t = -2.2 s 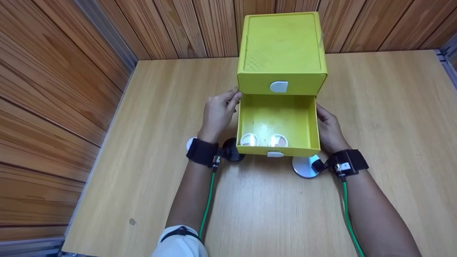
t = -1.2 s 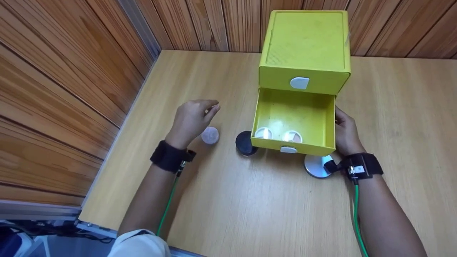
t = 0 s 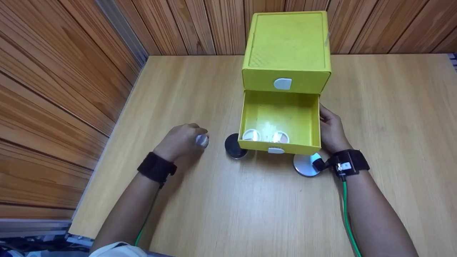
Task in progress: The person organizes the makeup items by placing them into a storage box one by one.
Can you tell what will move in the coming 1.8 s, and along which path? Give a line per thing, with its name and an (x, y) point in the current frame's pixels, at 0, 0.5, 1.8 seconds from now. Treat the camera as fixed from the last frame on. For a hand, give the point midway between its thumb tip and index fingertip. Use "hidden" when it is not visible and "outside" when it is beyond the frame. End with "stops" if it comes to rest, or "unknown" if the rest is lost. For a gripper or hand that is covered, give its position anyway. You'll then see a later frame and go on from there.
small round jar with pale lid: (202, 141) (201, 123) (286, 119)
left hand: (208, 140) (211, 123) (293, 121)

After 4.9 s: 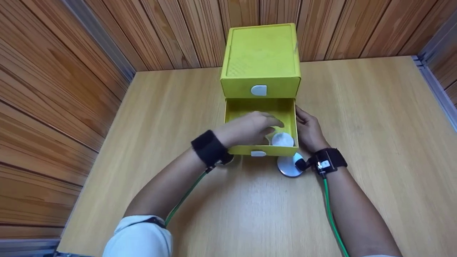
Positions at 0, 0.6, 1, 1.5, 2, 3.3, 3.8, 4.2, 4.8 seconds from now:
yellow drawer with white handle: (261, 128) (261, 128) (261, 128) (261, 128) (261, 128) (260, 128) (260, 126) (260, 123) (260, 116)
left hand: (282, 132) (234, 129) (227, 133) (225, 141) (226, 153) (227, 155) (228, 149) (228, 142) (232, 128)
right hand: (294, 111) (293, 110) (293, 110) (296, 109) (306, 124) (298, 155) (298, 150) (298, 141) (297, 126)

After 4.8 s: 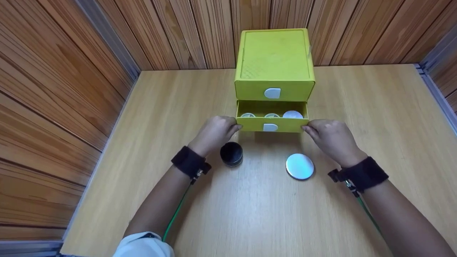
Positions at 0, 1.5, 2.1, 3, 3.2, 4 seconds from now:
yellow drawer with white handle: (271, 119) (270, 110) stops
left hand: (242, 130) (242, 112) (239, 106) stops
right hand: (308, 129) (307, 112) (294, 123) (277, 128) (276, 127) (281, 144)

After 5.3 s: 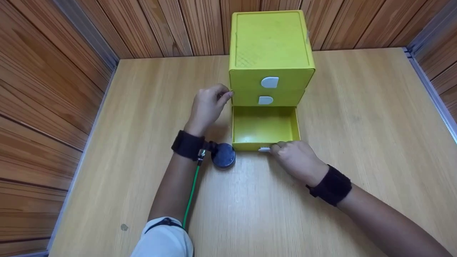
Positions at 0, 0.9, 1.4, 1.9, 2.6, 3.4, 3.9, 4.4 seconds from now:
round silver compact: (296, 159) (296, 159) (296, 159) (296, 163) (296, 163) (299, 167) (300, 143) (277, 126)
right hand: (280, 152) (293, 151) (304, 162) (298, 165) (297, 164) (300, 166) (300, 144) (280, 128)

